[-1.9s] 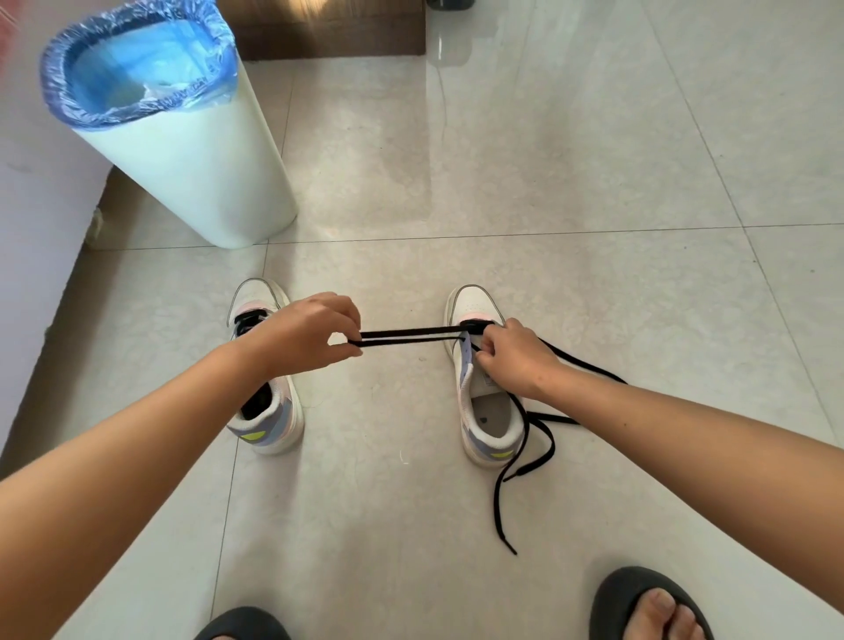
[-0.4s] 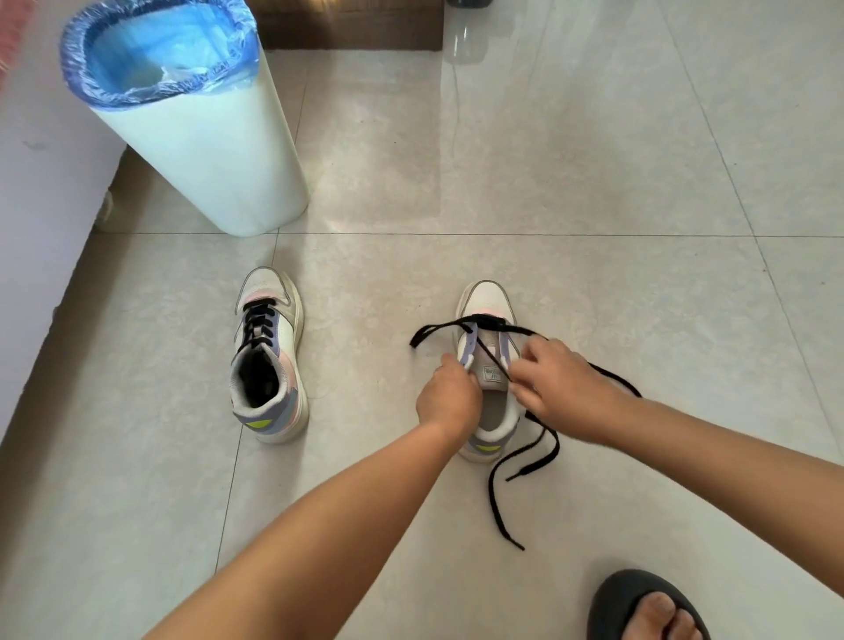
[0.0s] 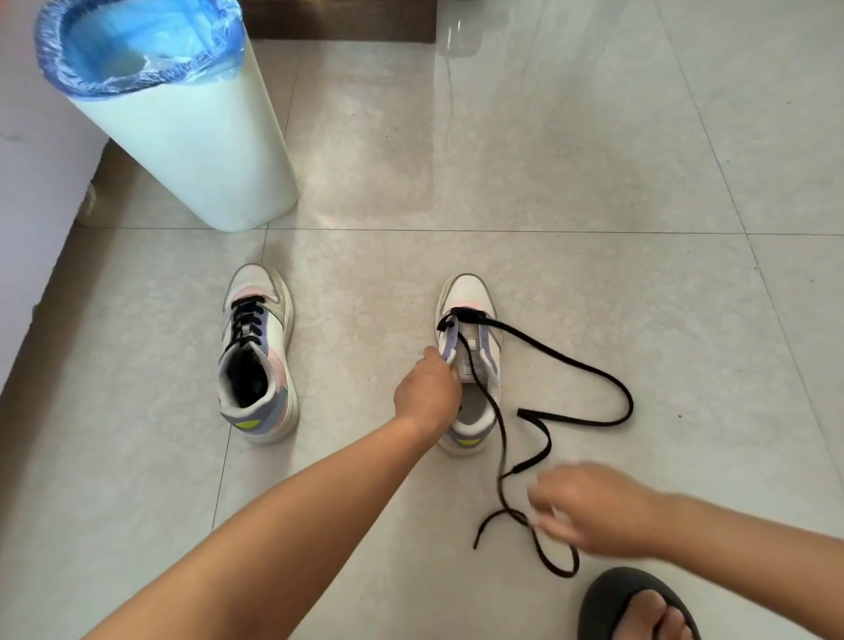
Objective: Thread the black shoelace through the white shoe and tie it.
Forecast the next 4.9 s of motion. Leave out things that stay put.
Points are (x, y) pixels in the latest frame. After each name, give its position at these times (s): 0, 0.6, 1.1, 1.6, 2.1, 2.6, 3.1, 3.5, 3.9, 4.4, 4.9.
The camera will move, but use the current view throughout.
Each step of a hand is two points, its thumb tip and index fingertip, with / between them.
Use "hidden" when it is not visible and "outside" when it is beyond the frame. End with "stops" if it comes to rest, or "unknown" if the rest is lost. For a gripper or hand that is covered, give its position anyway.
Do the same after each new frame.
white sneaker with purple trim: (468, 366) (474, 368) (475, 366) (476, 377) (473, 386) (472, 389) stops
black shoelace: (504, 429) (492, 383) (494, 387) (490, 396) (490, 405) (475, 386) (473, 390) (496, 419) (479, 396) (484, 402) (485, 404)
left hand: (446, 362)/(433, 361) (449, 322)/(450, 330) (449, 322)/(452, 307) (448, 331)/(444, 339) (437, 325)/(445, 337) (435, 325)/(441, 335) (436, 326)/(447, 343) (446, 348)/(442, 358) (435, 348)/(441, 353) (441, 357)/(444, 360) (440, 360)/(446, 359)
right hand: (522, 488)/(531, 485) (472, 345)/(476, 342) (472, 345)/(476, 347) (471, 358)/(473, 360) (466, 365)/(469, 369) (458, 348)/(453, 352) (455, 352)/(460, 367) (458, 353)/(463, 357) (452, 351)/(453, 355) (452, 364)/(459, 367) (454, 359)/(458, 358)

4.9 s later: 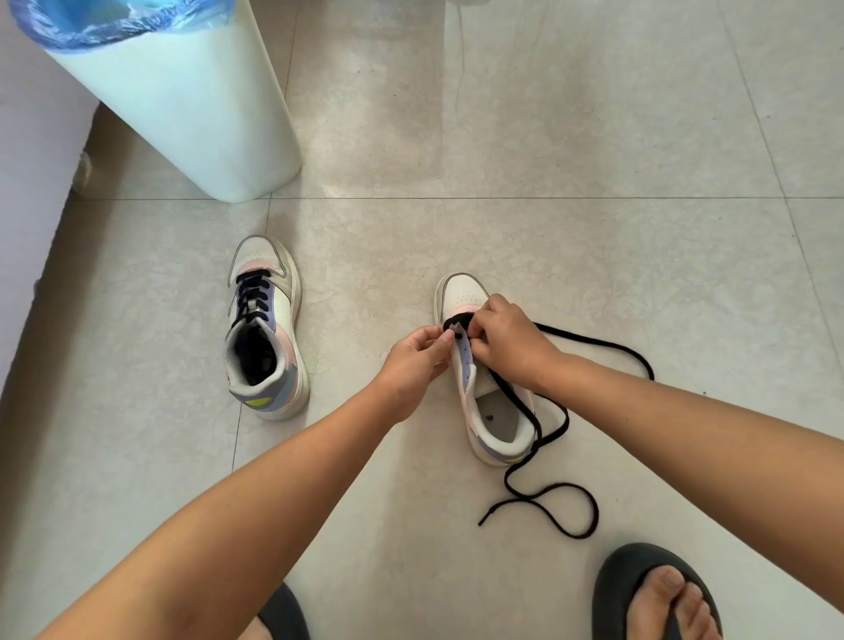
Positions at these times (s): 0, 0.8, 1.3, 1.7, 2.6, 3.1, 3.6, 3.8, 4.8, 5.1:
white sneaker with purple trim: (485, 372) (472, 371) (465, 366) (473, 363) (466, 361) (420, 335) (427, 342) stops
black shoelace: (501, 381) (503, 406) (470, 383) (493, 420) (505, 328) (506, 256) (567, 278) (615, 156) (548, 177) (577, 208)
left hand: (454, 335)/(460, 334) (450, 377)/(437, 347) (445, 370)/(431, 346) (448, 367)/(432, 341) (427, 365)/(420, 353) (381, 350)/(368, 359) (629, 147)/(617, 216) (593, 122)/(571, 179) (547, 91)/(552, 129) (577, 147)/(542, 187)
right hand: (469, 335)/(472, 333) (474, 356)/(474, 354) (467, 394)/(484, 407) (482, 341)/(486, 341) (492, 321)/(506, 330) (573, 229)/(558, 224) (606, 161)/(584, 128) (641, 165)/(626, 164) (651, 354)/(656, 369) (586, 335)/(584, 343)

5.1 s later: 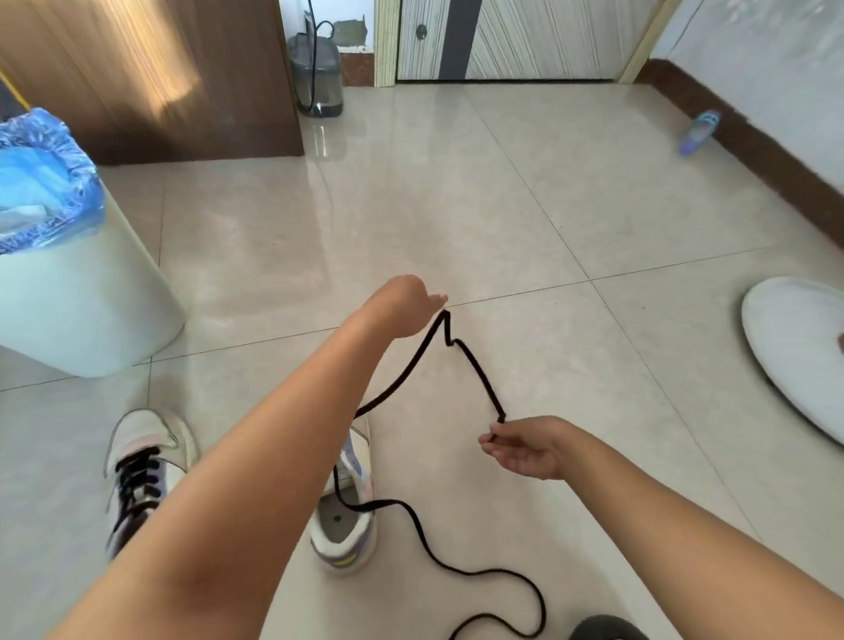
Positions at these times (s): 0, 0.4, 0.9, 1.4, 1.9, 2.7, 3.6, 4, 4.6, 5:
white sneaker with purple trim: (347, 488) (336, 471) (335, 470) (337, 469) (354, 470) (400, 466) (395, 466) (415, 450) (411, 460) (408, 461)
black shoelace: (447, 330) (387, 403) (366, 403) (356, 405) (374, 411) (378, 433) (404, 474) (396, 422) (406, 445) (399, 432)
left hand: (434, 289)/(415, 321) (319, 436)/(327, 446) (333, 430)/(335, 416) (334, 427)/(336, 416) (348, 425)/(349, 428) (273, 496)/(271, 511) (364, 424)/(372, 416) (238, 542)/(229, 546) (397, 415)/(390, 412) (389, 428)/(389, 419)
right hand: (484, 430)/(485, 438) (381, 437)/(388, 435) (358, 417)/(365, 415) (349, 421)/(352, 416) (361, 444)/(381, 409) (425, 439)/(436, 422) (415, 446)/(430, 436) (436, 434)/(448, 434) (423, 418)/(424, 418) (421, 398)/(422, 407)

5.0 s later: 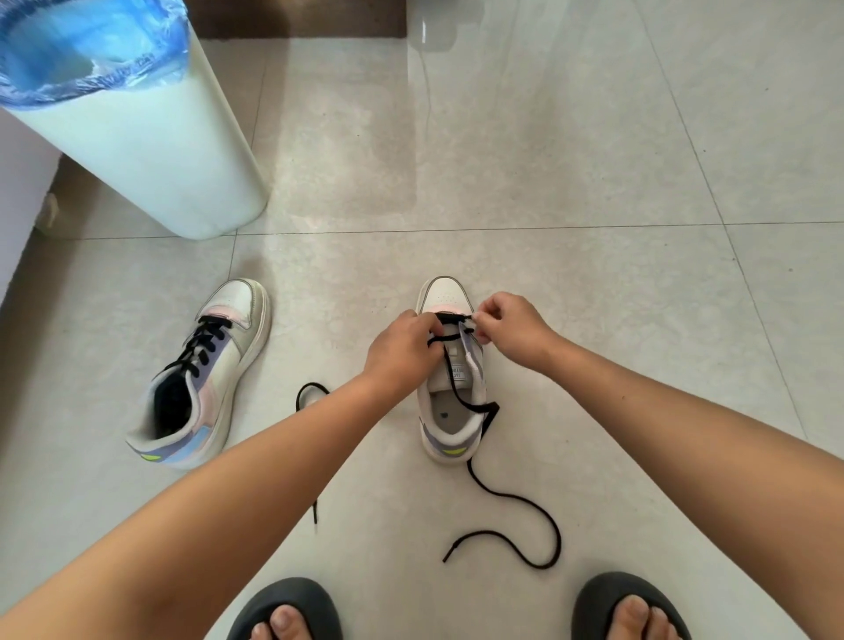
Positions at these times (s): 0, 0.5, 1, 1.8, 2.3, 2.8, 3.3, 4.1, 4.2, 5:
white sneaker with purple trim: (448, 372) (441, 379) (435, 391) (435, 393) (436, 395) (428, 398) (445, 396) (447, 407) stops
black shoelace: (446, 343) (438, 349) (433, 358) (435, 359) (437, 359) (418, 365) (432, 369) (431, 378) stops
left hand: (436, 336)/(438, 328) (428, 344)/(412, 351) (423, 355)/(403, 367) (428, 355)/(409, 364) (423, 341)/(412, 372) (403, 354)/(399, 373) (382, 386)/(374, 407) (419, 356)/(409, 350) stops
right hand: (476, 314)/(475, 323) (470, 340)/(472, 339) (463, 370)/(469, 363) (471, 337)/(470, 348) (471, 336)/(471, 342) (465, 344)/(482, 330) (472, 375)/(483, 371) (447, 349)/(447, 348) stops

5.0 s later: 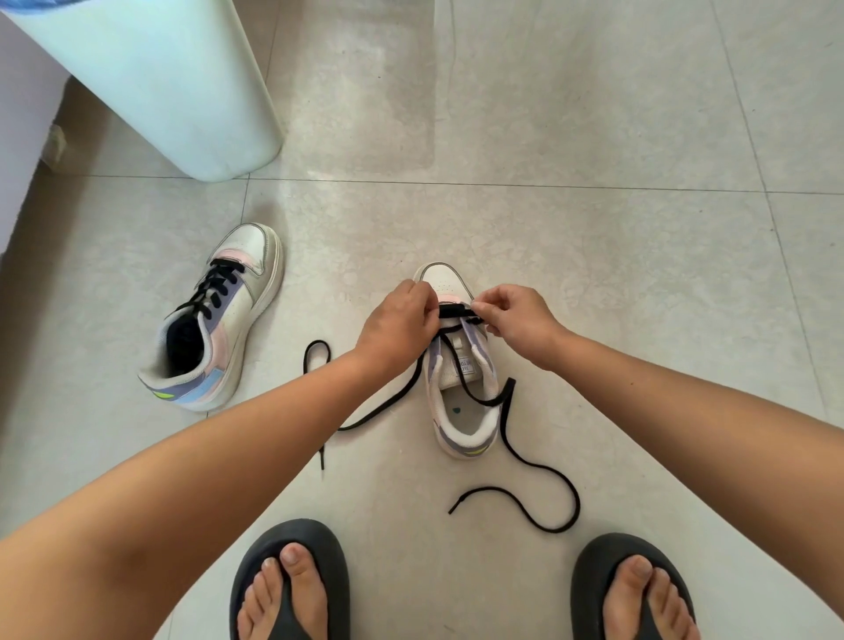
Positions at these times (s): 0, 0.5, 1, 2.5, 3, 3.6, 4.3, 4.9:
white sneaker with purple trim: (459, 363) (462, 363) (460, 363) (450, 374) (450, 377) stops
black shoelace: (446, 334) (458, 350) (463, 331) (449, 354) (450, 357) (452, 360) (451, 360) (444, 369)
left hand: (435, 307)/(429, 303) (458, 315)/(450, 314) (456, 329)/(442, 332) (442, 322)/(439, 320) (441, 329)/(440, 326) (460, 329)/(463, 324) (446, 357)/(417, 374) (439, 411)/(402, 421)
right hand: (472, 306)/(471, 305) (470, 294)/(471, 293) (487, 306)/(487, 297) (464, 327)/(467, 328) (465, 332)/(467, 333) (467, 333)/(471, 330) (456, 358)/(483, 363) (474, 416)/(491, 411)

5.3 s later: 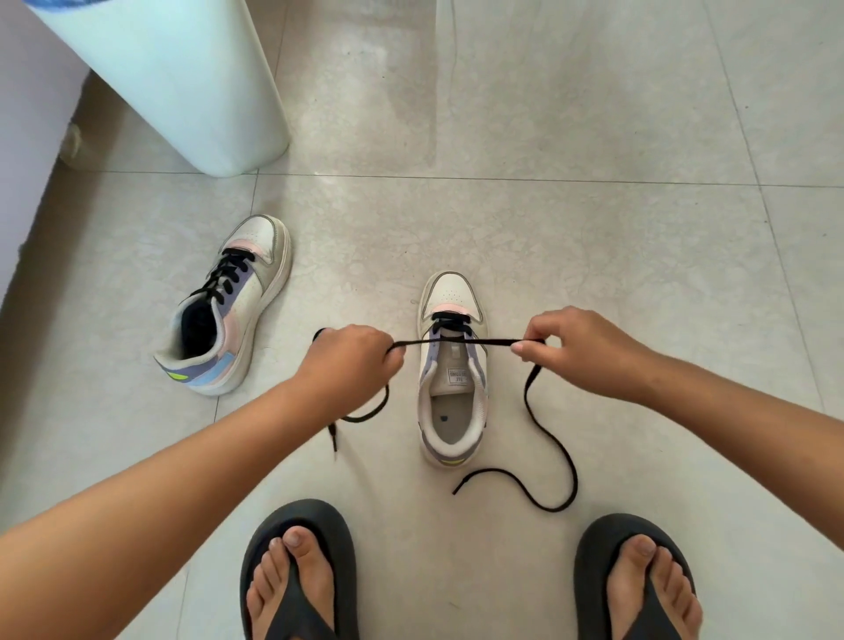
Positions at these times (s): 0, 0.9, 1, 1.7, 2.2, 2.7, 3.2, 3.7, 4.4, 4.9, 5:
white sneaker with purple trim: (452, 369) (457, 373) (466, 369) (486, 345) (486, 345) (486, 345) (495, 337) (500, 331) (497, 329) (477, 312) (466, 299)
black shoelace: (452, 340) (462, 340) (470, 333) (455, 303) (485, 284) (484, 256) (488, 299) (493, 297) (484, 296) (449, 287) (444, 277)
left hand: (401, 337)/(374, 359) (460, 342)/(438, 357) (463, 336)/(445, 355) (427, 266)/(428, 293) (323, 288)/(318, 316) (266, 230)/(281, 232) (474, 294)/(461, 287) (480, 297)/(473, 295) (475, 302)/(471, 319) (438, 328)/(435, 297) (425, 317)/(422, 291)
right hand: (510, 345)/(524, 359) (463, 342)/(476, 327) (473, 336)/(480, 323) (449, 305)/(452, 291) (562, 285)/(552, 289) (513, 252)/(514, 248) (497, 317)/(497, 316) (487, 311)/(491, 309) (486, 308)/(486, 310) (472, 295)/(467, 295) (476, 297)/(461, 293)

